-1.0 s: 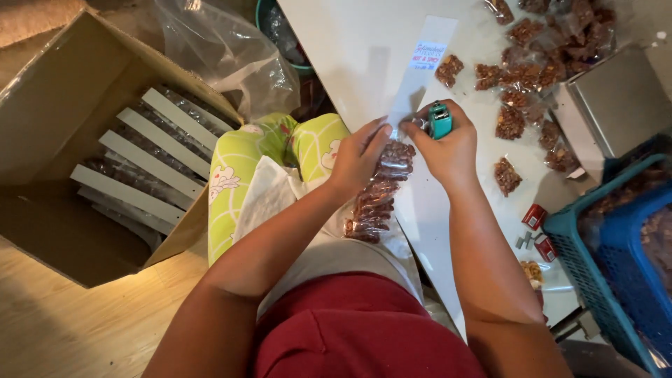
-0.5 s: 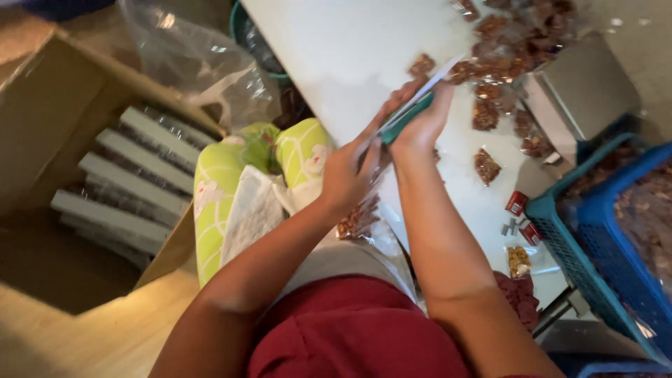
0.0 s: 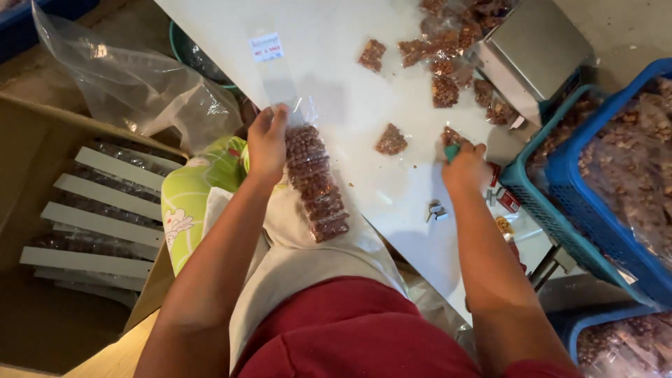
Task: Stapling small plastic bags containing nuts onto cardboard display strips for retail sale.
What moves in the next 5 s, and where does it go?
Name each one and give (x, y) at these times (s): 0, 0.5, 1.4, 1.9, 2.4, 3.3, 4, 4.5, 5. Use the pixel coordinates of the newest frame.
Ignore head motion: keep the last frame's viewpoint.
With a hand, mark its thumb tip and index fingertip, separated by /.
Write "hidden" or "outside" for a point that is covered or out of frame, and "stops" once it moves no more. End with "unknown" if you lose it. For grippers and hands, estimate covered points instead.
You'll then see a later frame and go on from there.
white cardboard display strip with nut bags: (297, 134) (337, 141) (336, 157) (307, 139) (305, 143) (305, 145) (303, 149) (318, 137) (325, 143)
teal stapler: (452, 151) (380, 111) (377, 98) (374, 246) (355, 243) (326, 204) (436, 148) (414, 119) (378, 74)
small clear bag of nuts: (454, 139) (337, 146) (346, 153) (304, 124) (303, 125) (302, 128) (301, 126) (318, 127) hidden
small clear bag of nuts: (392, 140) (392, 140) (392, 140) (392, 140) (392, 140) (392, 140) (392, 140) (379, 151) (335, 121)
left hand: (289, 109)/(287, 113) (322, 108)/(336, 107) (339, 135)/(338, 104) (287, 108)/(290, 106) (285, 111)/(281, 108) (288, 111)/(280, 112) (288, 114)/(272, 108) (316, 99)/(310, 88) (317, 96)/(318, 78)
right hand: (441, 165)/(462, 147) (350, 130)/(360, 122) (405, 61)/(390, 67) (375, 253)/(347, 227) (368, 245)/(340, 224) (330, 217)/(318, 183) (413, 157)/(423, 146) (387, 132)/(393, 125) (347, 73)/(359, 73)

